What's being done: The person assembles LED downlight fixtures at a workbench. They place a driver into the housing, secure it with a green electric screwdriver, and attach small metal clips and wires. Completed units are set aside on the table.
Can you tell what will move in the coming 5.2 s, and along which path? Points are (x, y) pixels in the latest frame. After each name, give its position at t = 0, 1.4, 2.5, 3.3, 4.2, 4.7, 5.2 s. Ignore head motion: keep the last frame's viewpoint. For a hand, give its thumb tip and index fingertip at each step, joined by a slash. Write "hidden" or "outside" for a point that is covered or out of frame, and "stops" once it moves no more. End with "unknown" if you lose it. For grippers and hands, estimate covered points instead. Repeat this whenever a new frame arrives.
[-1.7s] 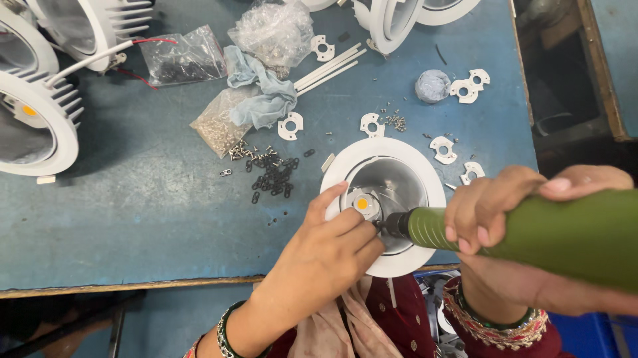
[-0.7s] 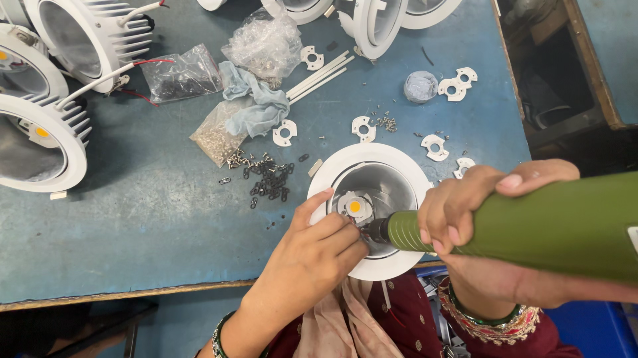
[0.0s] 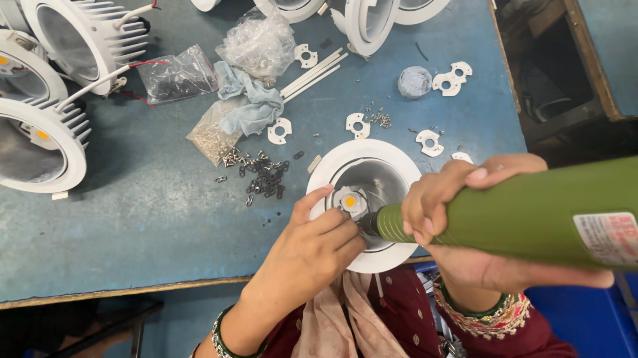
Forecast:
green electric screwdriver: (508, 219) outside outside stops
white LED downlight housing with cable: (366, 205) (376, 208) (368, 198) (365, 200) (363, 204) (371, 212) (374, 217)
left hand: (351, 253)/(351, 251) (379, 234)/(376, 214) (365, 224)/(366, 216) (364, 228)/(362, 220) (361, 230)/(363, 220) (361, 233)/(365, 225) (364, 240)/(365, 236)
right hand: outside/(481, 186) outside (434, 240)/(446, 218) (427, 233)/(423, 208) (410, 234)/(396, 214) (416, 242)/(401, 222) (414, 253)/(401, 231)

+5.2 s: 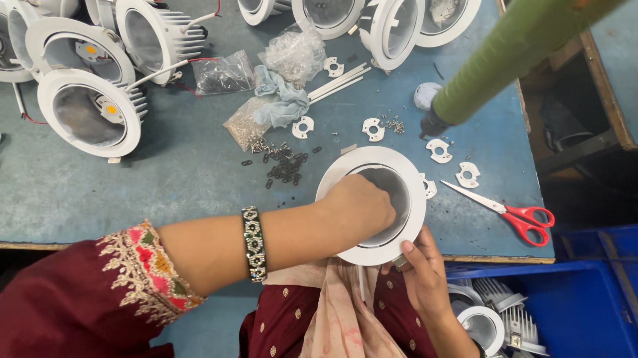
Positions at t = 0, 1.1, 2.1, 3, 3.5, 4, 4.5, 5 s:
left hand: (360, 224)/(361, 221) (366, 208)/(364, 205) (364, 218)/(365, 215) (362, 222)/(362, 218) (368, 222)/(367, 217) (372, 227)/(371, 220) (330, 172)/(331, 154) (275, 187)/(274, 184)

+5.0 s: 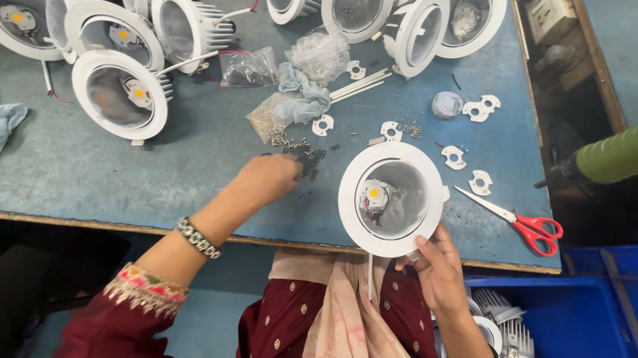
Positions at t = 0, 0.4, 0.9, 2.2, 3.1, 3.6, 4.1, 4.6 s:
white LED downlight housing with cable: (391, 199) (392, 196) (386, 197) (384, 205) (331, 190) (327, 188) (382, 194) (374, 193)
left hand: (298, 178)/(297, 175) (395, 213)/(399, 208) (383, 212)/(383, 208) (298, 187)/(304, 180) (331, 160)/(365, 142) (334, 162)/(369, 147) (323, 195)/(349, 180) (317, 200)/(340, 188)
right hand: (422, 239)/(415, 218) (422, 237)/(416, 216) (419, 238)/(413, 216) (417, 230)/(421, 202) (338, 236)/(306, 217) (335, 231)/(307, 215) (376, 235)/(370, 208) (362, 236)/(360, 215)

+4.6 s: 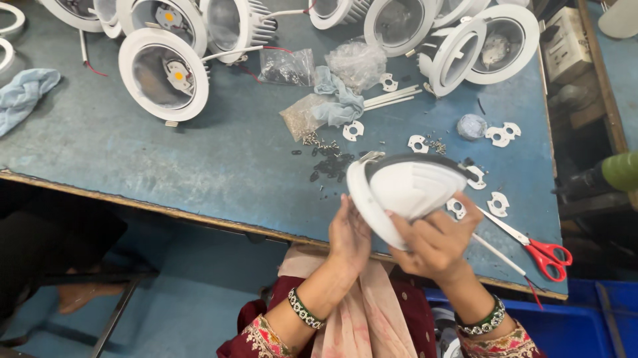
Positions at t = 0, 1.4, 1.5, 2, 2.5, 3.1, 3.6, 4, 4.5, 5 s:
white LED downlight housing with cable: (404, 195) (435, 203) (435, 204) (435, 203) (444, 200) (462, 184) (414, 186) (415, 190) (407, 194) (402, 192)
left hand: (342, 197)/(364, 188) (440, 219)/(438, 216) (442, 220)/(439, 218) (439, 221)/(438, 213) (423, 207)/(419, 191) (315, 181)/(308, 178) (333, 178)/(329, 169) (403, 183)/(407, 173) (406, 194)/(404, 190) (409, 188)/(411, 180)
right hand: (394, 233)/(397, 212) (478, 218)/(479, 191) (477, 218)/(478, 192) (480, 215)/(480, 190) (488, 211)/(485, 189) (516, 192)/(486, 168) (451, 204)/(453, 183) (454, 203)/(450, 186) (446, 208)/(444, 191) (442, 208)/(441, 189)

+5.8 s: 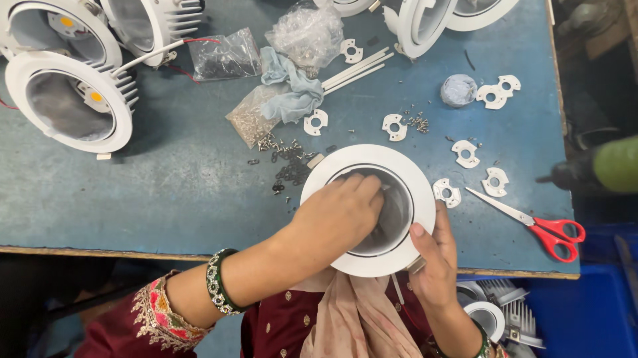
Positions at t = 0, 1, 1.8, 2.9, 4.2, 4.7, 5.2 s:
left hand: (364, 216)/(366, 205) (352, 239)/(362, 224) (342, 179)/(346, 139) (339, 181)/(345, 140) (344, 186)/(353, 145) stops
right hand: (417, 227)/(415, 198) (440, 233)/(423, 212) (394, 261)/(390, 259) (398, 256)/(388, 256) (402, 255)/(394, 258) (396, 266)/(398, 256) (402, 254)/(392, 258)

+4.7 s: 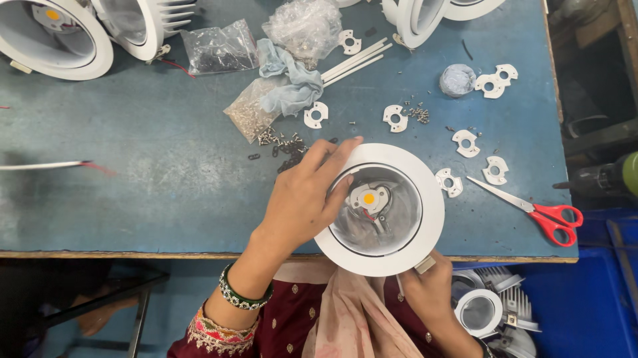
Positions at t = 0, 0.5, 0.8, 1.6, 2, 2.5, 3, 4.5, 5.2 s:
white LED downlight housing with cable: (378, 209) (379, 210) (375, 206) (374, 202) (370, 201) (371, 203) (373, 204) (369, 208) (373, 196)
left hand: (350, 179)/(358, 138) (350, 181)/(358, 140) (347, 178)/(354, 137) (346, 176)/(352, 138) (344, 176)/(350, 139) (345, 178)/(349, 141) (344, 179)/(350, 142) (398, 285)/(372, 197) (358, 249)/(376, 196)
right hand: (399, 258)/(401, 248) (405, 246)/(395, 250) (400, 253)/(398, 239) (408, 237)/(394, 231) (413, 294)/(405, 289) (412, 304)/(414, 305) (420, 307)/(420, 308) (395, 304)/(394, 304) (400, 295)/(397, 282)

